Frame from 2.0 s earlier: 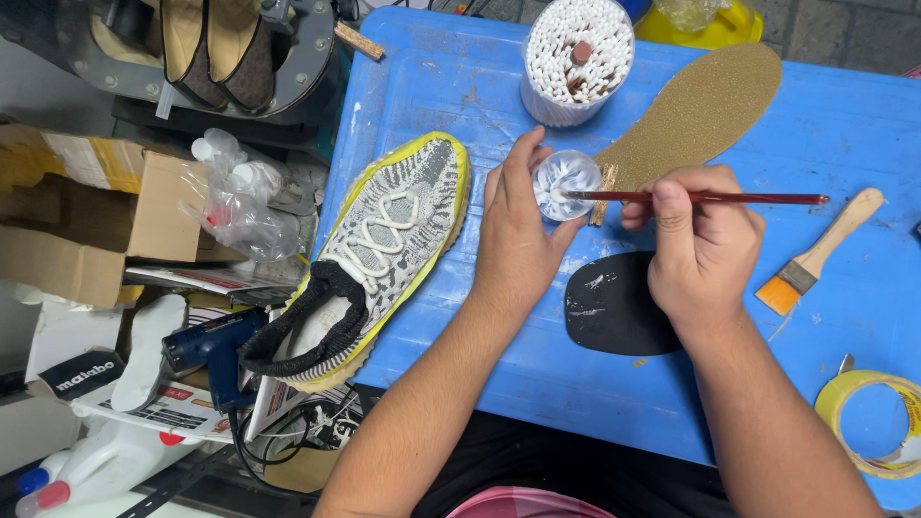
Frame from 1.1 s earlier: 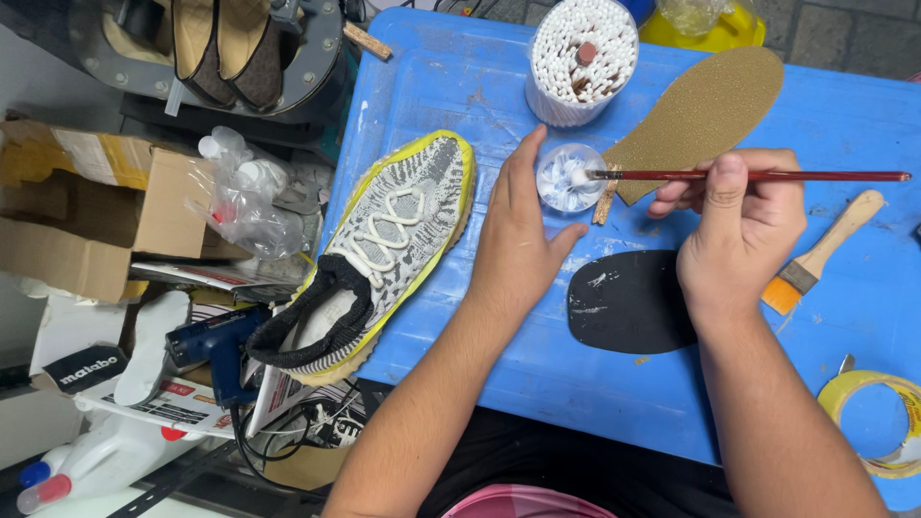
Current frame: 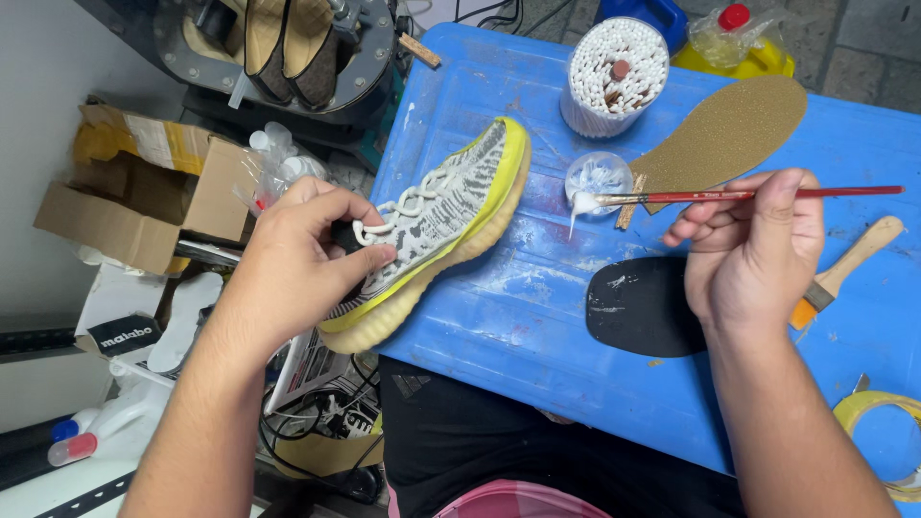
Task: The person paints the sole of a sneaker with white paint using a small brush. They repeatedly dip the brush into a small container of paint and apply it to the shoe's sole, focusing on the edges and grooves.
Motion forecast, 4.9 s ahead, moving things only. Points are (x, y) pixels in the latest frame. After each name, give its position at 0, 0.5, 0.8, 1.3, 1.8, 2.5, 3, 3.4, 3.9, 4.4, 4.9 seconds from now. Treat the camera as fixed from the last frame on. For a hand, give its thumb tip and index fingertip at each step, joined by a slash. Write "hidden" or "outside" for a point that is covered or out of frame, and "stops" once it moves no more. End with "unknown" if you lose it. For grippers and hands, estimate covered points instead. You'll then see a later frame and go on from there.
grey and white knit sneaker with yellow tape: (424, 242) (419, 245) (417, 245) (416, 262) (427, 269) stops
thin red-handled paintbrush: (737, 196) (646, 232) (677, 248) (729, 220) (721, 223) (726, 223) (727, 221) (726, 232) (728, 248) (726, 247) (721, 262)
left hand: (389, 258)/(376, 228) (390, 256)/(377, 224) (389, 254)/(378, 223) (378, 268)/(375, 239) (395, 282)/(393, 250) stops
right hand: (792, 186)/(741, 211) (661, 228)/(642, 229) (673, 241)/(670, 238) (745, 211)/(730, 215) (736, 215)/(722, 223) (741, 215)/(723, 222) (736, 217)/(721, 227) (732, 224)/(721, 228) (726, 230)/(719, 235) (724, 240)/(721, 235) (713, 245)/(709, 253)

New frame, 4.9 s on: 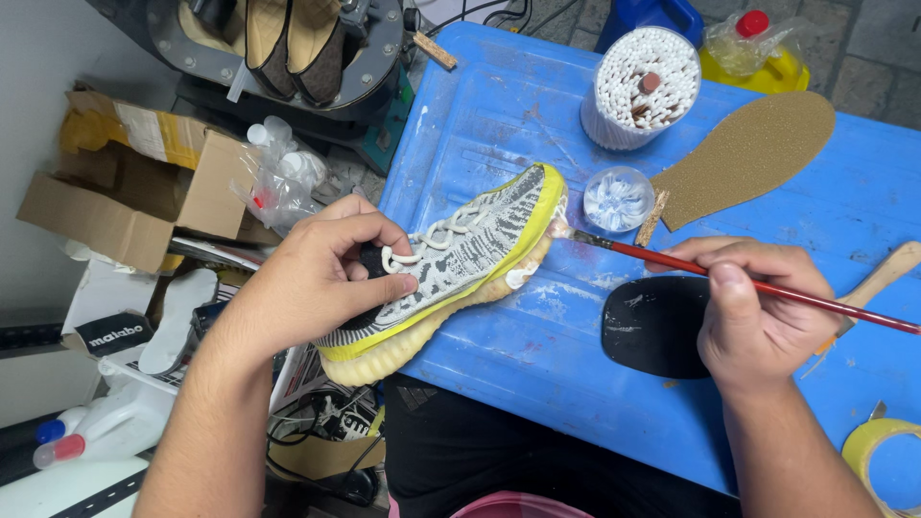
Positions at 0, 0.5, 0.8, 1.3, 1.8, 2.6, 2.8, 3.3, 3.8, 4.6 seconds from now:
thin red-handled paintbrush: (737, 279) (751, 255) (742, 251) (732, 247) (726, 276) (731, 231) (713, 226) (703, 215) (712, 218) (746, 252)
right hand: (730, 262)/(724, 269) (766, 242)/(751, 253) (749, 236)/(727, 253) (748, 233)/(724, 251) (719, 260)/(715, 264) (740, 221)/(721, 223) (728, 218)/(706, 224) (724, 205)/(704, 214) (732, 211)/(711, 217) (757, 240)/(750, 241)

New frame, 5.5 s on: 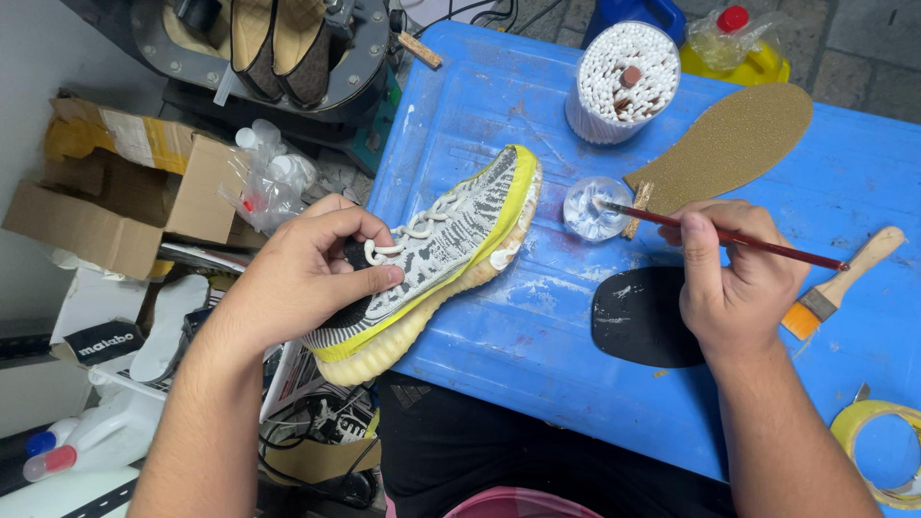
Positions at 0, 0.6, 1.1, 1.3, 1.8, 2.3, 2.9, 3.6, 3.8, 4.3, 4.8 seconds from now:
grey and white knit sneaker with yellow tape: (427, 268) (427, 269) (435, 266) (443, 269) (446, 268) stops
thin red-handled paintbrush: (721, 235) (720, 209) (750, 219) (738, 269) (722, 306) (738, 293) (725, 286) (698, 317) (690, 309) (696, 321) (706, 333)
left hand: (399, 282)/(391, 251) (399, 284)/(390, 251) (430, 299)/(397, 251) (448, 314)/(406, 250) (445, 305)/(411, 251) (441, 302)/(412, 250) (432, 290)/(406, 246) stops
right hand: (692, 211)/(688, 229) (719, 189)/(701, 209) (787, 208)/(748, 224) (762, 262)/(739, 255) (712, 293)/(702, 278) (741, 284)/(736, 273) (716, 272)/(708, 264) (681, 296)/(672, 284) (672, 297)/(660, 282) (670, 297)/(661, 290) (677, 308)/(672, 302)

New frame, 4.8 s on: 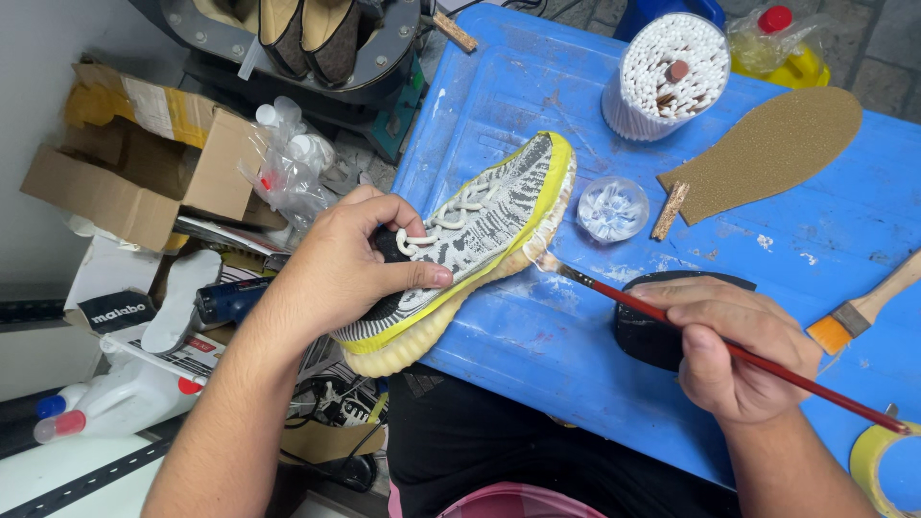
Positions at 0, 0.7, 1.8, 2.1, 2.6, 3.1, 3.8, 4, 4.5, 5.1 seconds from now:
thin red-handled paintbrush: (722, 345) (717, 337) (727, 346) (693, 347) (662, 371) (690, 383) (701, 345) (698, 342) (708, 332) (699, 338)
left hand: (446, 286)/(418, 241) (450, 285)/(421, 240) (497, 284)/(412, 220) (491, 260)/(422, 228) (496, 263)/(425, 228) (498, 265)/(431, 232) (503, 273)/(440, 234) stops
right hand: (694, 318)/(689, 311) (697, 313)/(687, 300) (718, 336)/(695, 312) (677, 332)/(666, 311) (635, 345)/(640, 331) (662, 347)/(662, 334) (680, 318)/(675, 306) (677, 318)/(671, 306) (694, 310)/(687, 301) (673, 316)/(666, 306)

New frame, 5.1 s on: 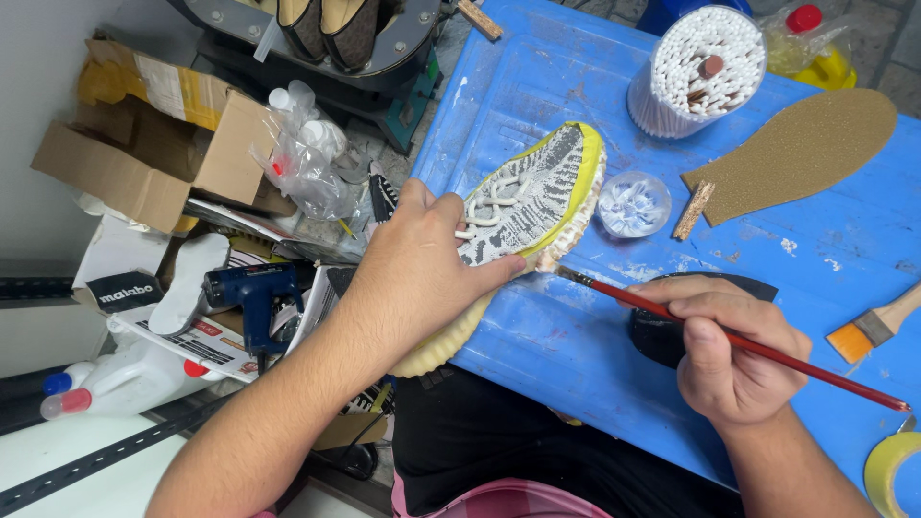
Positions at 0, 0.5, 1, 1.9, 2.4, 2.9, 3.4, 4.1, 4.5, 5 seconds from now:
thin red-handled paintbrush: (724, 335) (749, 357) (747, 373) (668, 368) (670, 364) (678, 360) (708, 347) (679, 352) (683, 367) (668, 353)
left hand: (519, 271)/(455, 229) (515, 272)/(452, 230) (513, 245)/(454, 234) (516, 247)/(451, 240) (519, 248)/(452, 238) (518, 247)/(451, 237) (517, 252)/(447, 242) (505, 237)/(461, 257) stops
right hand: (697, 312)/(688, 302) (733, 329)/(717, 316) (739, 365)/(721, 323) (643, 349)/(642, 324) (642, 345)/(643, 322) (651, 333)/(650, 316) (680, 312)/(672, 304) (667, 335)/(655, 317) (661, 342)/(656, 325) (641, 332)/(643, 317)

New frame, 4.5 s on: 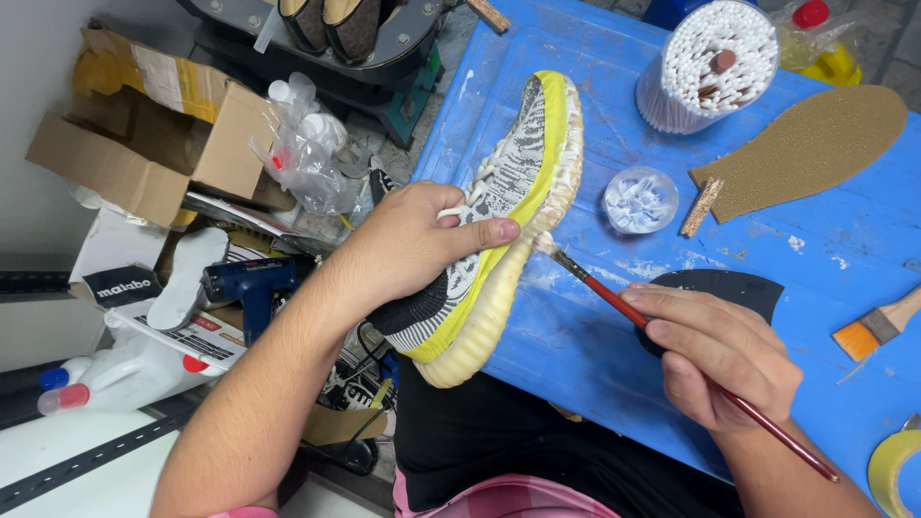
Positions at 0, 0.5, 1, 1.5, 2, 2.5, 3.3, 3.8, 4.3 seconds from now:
thin red-handled paintbrush: (688, 360) (673, 346) (731, 324) (689, 294) (671, 293) (698, 317) (670, 325) (666, 336) (747, 328)
left hand: (514, 235)/(459, 254) (513, 234)/(464, 254) (509, 232)/(465, 252) (485, 243)/(443, 231) (494, 247)/(470, 225) (493, 245)/(467, 229) (493, 243)/(465, 231) (492, 245)/(470, 231) (488, 238)/(471, 224)
right hand: (666, 335)/(661, 318) (646, 326)/(648, 310) (733, 320)/(693, 295) (698, 290)/(680, 291) (682, 309)/(658, 286) (679, 315)/(676, 294) (638, 319)/(646, 305) (630, 330)/(641, 309) (732, 307)/(734, 298)

